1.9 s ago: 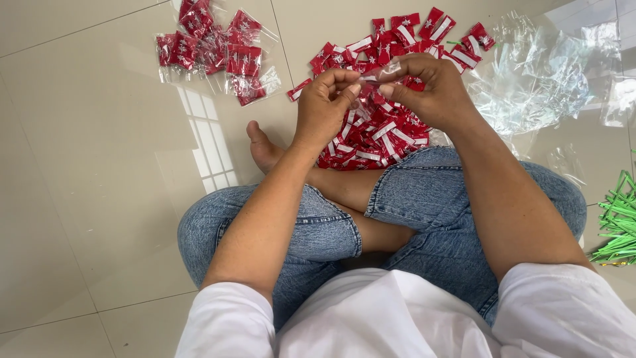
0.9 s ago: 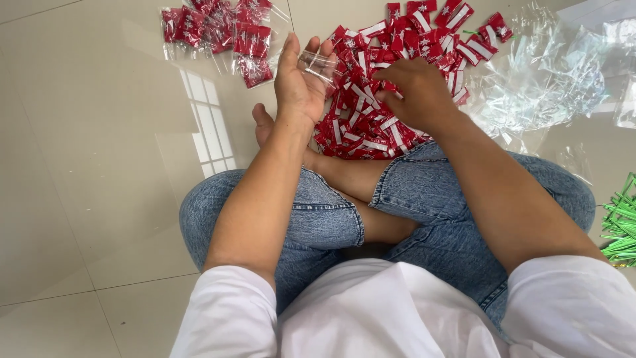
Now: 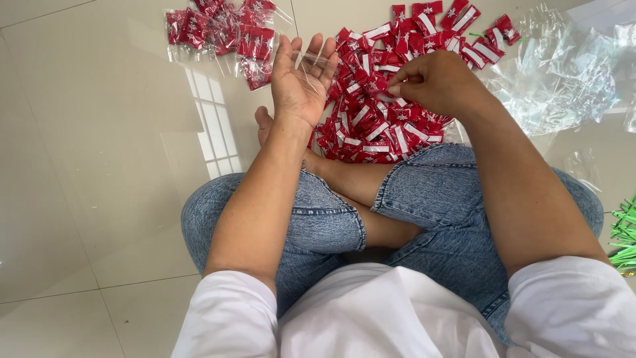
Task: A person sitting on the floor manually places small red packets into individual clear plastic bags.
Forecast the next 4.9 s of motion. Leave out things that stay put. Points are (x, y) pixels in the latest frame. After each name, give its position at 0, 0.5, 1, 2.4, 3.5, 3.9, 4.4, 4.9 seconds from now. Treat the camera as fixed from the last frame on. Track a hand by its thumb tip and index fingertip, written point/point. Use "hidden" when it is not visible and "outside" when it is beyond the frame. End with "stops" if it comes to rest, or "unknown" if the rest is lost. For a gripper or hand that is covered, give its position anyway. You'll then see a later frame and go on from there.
clear plastic bag: (312, 68) (318, 70) (323, 79) (377, 70) (357, 60) (357, 61) (358, 57) (362, 55)
small red packet: (380, 86) (368, 76) (354, 85) (370, 55) (343, 49) stops
left hand: (279, 42)/(296, 40) (281, 43)/(298, 40) (283, 51)/(302, 54) (361, 66)/(359, 60) (343, 60)/(342, 64) (342, 61)/(343, 66) (343, 56)/(348, 62) (346, 57)/(350, 61)
right hand: (394, 92)/(393, 85) (378, 83)/(383, 81) (370, 98)/(368, 91) (397, 81)/(398, 75) (381, 110)/(379, 86) (399, 103)/(392, 97) (413, 53)/(408, 42) (421, 62)/(408, 52)

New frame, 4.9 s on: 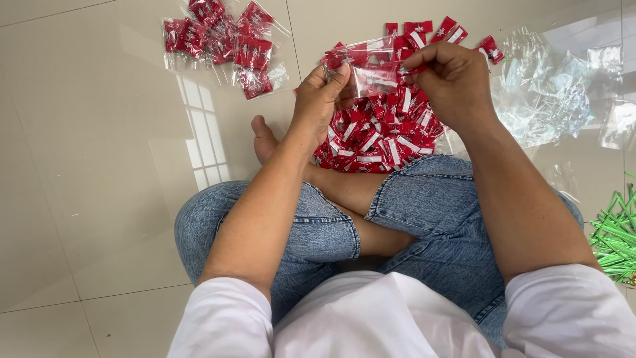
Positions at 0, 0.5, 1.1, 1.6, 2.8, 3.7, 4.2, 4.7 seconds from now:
clear plastic bag: (362, 69) (370, 76) (375, 84) (380, 88) (349, 70) (362, 69) stops
small red packet: (346, 59) (356, 67) (367, 72) (371, 76) (334, 60) (345, 60) stops
small red packet: (401, 72) (390, 71) (371, 84) (370, 87) (338, 72) (349, 72) stops
small red packet: hidden hidden hidden hidden hidden (435, 42) (414, 48) (384, 70)
left hand: (346, 69)/(349, 74) (356, 77)/(360, 77) (369, 92)/(371, 80) (372, 94)/(374, 89) (333, 70)/(338, 77) (345, 76)/(352, 73) stops
right hand: (419, 77)/(407, 67) (403, 81)/(411, 55) (387, 94)/(393, 85) (384, 96)/(390, 95) (380, 134)/(368, 107) (444, 47)/(454, 22) (432, 61)/(433, 54) (415, 74)/(403, 68)

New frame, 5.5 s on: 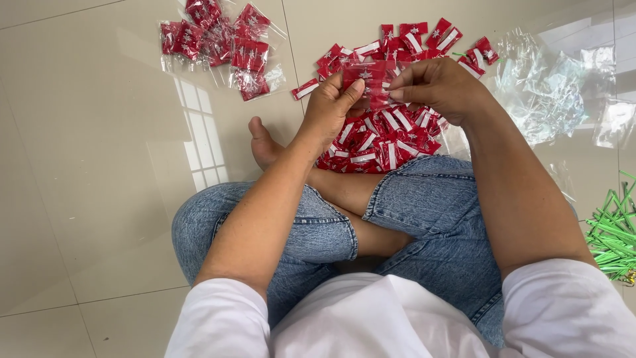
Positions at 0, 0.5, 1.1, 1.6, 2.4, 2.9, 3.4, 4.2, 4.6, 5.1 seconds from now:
clear plastic bag: (371, 85) (373, 87) (367, 85) (378, 83) (372, 86) (330, 67) hidden hidden hidden hidden
small red packet: (364, 73) (367, 76) (360, 72) (368, 75) (361, 77) (319, 57) hidden hidden hidden hidden
left hand: (360, 85)/(366, 81) (364, 88)/(369, 84) (357, 84)/(361, 80) (366, 96)/(365, 79) (360, 91)/(356, 82) (280, 22)/(248, 10) (142, 35)/(144, 24) (221, 25)/(235, 8) (228, 24)/(239, 5) (365, 79)/(363, 52)
right hand: (398, 97)/(395, 88) (382, 102)/(390, 101) (388, 102)/(385, 92) (384, 88)/(383, 82) (400, 76)/(390, 70) (342, 66)/(336, 58) (336, 138)/(322, 106) (491, 113)/(513, 107) (498, 116)/(525, 101) (496, 82)/(501, 79)

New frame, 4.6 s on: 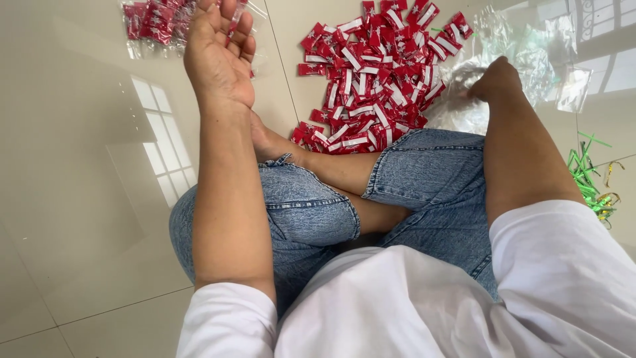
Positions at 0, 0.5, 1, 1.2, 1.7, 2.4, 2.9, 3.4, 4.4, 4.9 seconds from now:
clear plastic bag: hidden (449, 84) (490, 62) (399, 85) (370, 59) (365, 65) (365, 61) (344, 56) (290, 52) (297, 55)
left hand: (207, 14)/outside (349, 65)/(344, 38) (371, 109)/(354, 68) (379, 99)/(367, 54) (350, 75)/(346, 65) (349, 73)/(345, 65) (346, 64)/(350, 54) (308, 46)/(309, 36) (254, 29)/(271, 20) (258, 32)/(271, 26)
right hand: (473, 96)/(496, 80) (471, 61)/(475, 58) (503, 40)/(513, 18) (419, 55)/(425, 38) (391, 56)/(400, 44) (392, 51)/(398, 49) (389, 62)/(387, 50) (368, 106)/(345, 62) (358, 93)/(362, 89) (359, 81)/(355, 71)

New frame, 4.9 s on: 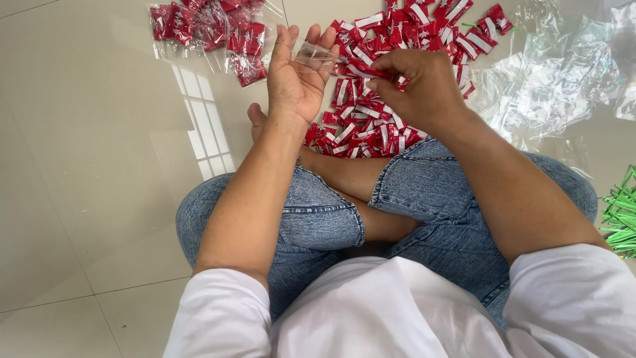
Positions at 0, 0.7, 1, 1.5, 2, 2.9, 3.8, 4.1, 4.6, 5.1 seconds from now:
clear plastic bag: (316, 56) (332, 65) (340, 70) (342, 61) (338, 62) (316, 50) (322, 54) (319, 56) (337, 53) (348, 57)
small red packet: (366, 70) (372, 75) (373, 70) (332, 45) (329, 55) (313, 44) (308, 49) (305, 50) (320, 44) (333, 41)
left hand: (276, 33)/(292, 26) (302, 44)/(305, 30) (306, 46)/(314, 35) (308, 42)/(331, 21) (308, 47)/(324, 35) (285, 39)/(301, 25) (297, 46)/(318, 34) (306, 50)/(327, 41) (325, 50)/(350, 43) (335, 56)/(360, 45)
right hand: (376, 84)/(372, 74) (387, 79)/(383, 73) (391, 73)/(386, 73) (381, 76)/(344, 55) (386, 74)/(353, 65) (407, 88)/(399, 79) (383, 72)/(380, 37) (380, 73)/(387, 29) (380, 71)/(380, 54) (373, 76)/(365, 68)

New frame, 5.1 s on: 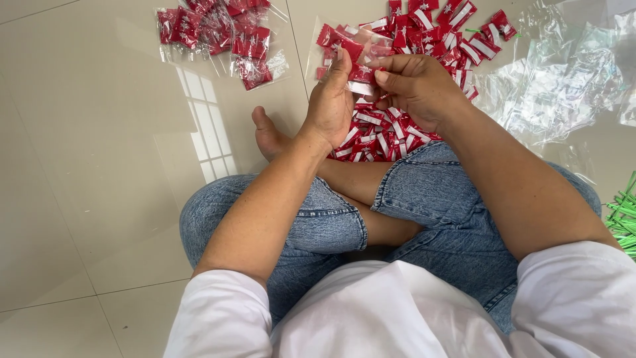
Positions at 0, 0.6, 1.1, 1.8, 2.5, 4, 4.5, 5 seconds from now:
clear plastic bag: (353, 58) (368, 52) (369, 62) (378, 68) (382, 70) (379, 63) (385, 65) (355, 45)
small red packet: (338, 42) (360, 43) (366, 53) (372, 58) (370, 56) (375, 47) (370, 51) (340, 30)
small red packet: (364, 74) (369, 60) (367, 72) (371, 75) (367, 73) (367, 60) (368, 65) (340, 45)
left hand: (339, 56)/(364, 46) (351, 58)/(348, 32) (361, 69)/(363, 57) (365, 73)/(366, 88) (364, 70)/(366, 84) (365, 76)/(364, 73) (365, 81)/(367, 77) (341, 60)/(342, 61)
right hand: (378, 77)/(369, 68) (389, 55)/(390, 64) (381, 80)/(386, 67) (379, 79)/(382, 76) (380, 93)/(392, 89) (377, 75)/(393, 86) (388, 63)/(391, 71) (391, 78)/(390, 67)

